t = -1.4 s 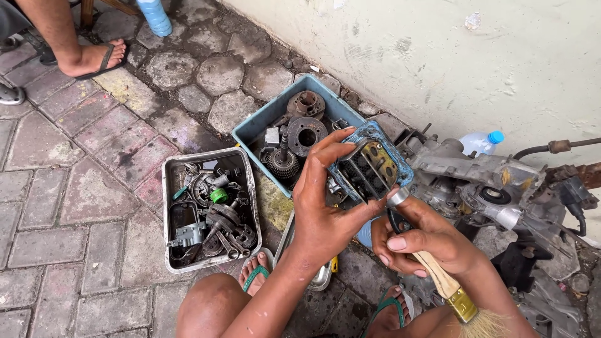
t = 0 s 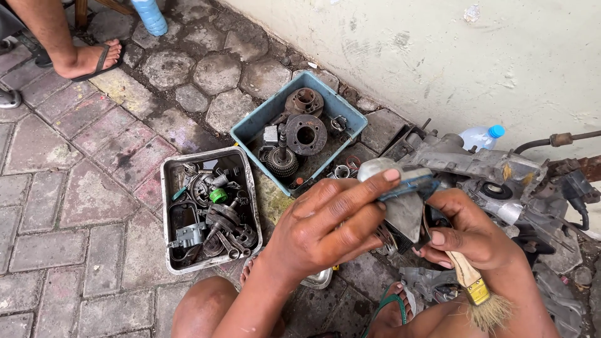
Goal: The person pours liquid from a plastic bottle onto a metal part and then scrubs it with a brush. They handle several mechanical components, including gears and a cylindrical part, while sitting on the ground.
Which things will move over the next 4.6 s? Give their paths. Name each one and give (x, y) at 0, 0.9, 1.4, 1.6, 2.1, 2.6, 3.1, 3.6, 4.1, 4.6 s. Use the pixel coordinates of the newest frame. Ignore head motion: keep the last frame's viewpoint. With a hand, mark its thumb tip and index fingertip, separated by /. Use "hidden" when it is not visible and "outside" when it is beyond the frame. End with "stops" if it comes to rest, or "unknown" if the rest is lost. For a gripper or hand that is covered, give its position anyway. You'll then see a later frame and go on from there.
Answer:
metal reed valve intake assembly: (404, 199) (384, 189) (381, 184) (385, 183) (371, 187) (347, 175) (348, 175) (342, 178) (348, 181) (346, 183)
wooden-handled paintbrush: (462, 266) (449, 265) (419, 247) (420, 249) (472, 208) (460, 199) (477, 199) (468, 204) (466, 197) (452, 181)
left hand: (384, 241)/(374, 212) (364, 184)/(357, 165) (365, 174)/(361, 165) (377, 194)/(366, 154) (397, 203)/(359, 159) (381, 192)/(340, 154) (375, 197)/(339, 155) (370, 190)/(346, 156) (357, 174)/(336, 158) (356, 173)/(321, 160)
right hand: (435, 238)/(422, 212) (431, 220)/(411, 217) (402, 184)/(396, 166) (409, 187)/(413, 173) (538, 153)/(493, 188) (566, 259)/(483, 209) (531, 209)/(490, 195) (524, 221)/(478, 205) (520, 212)/(477, 197) (478, 181)/(457, 183)

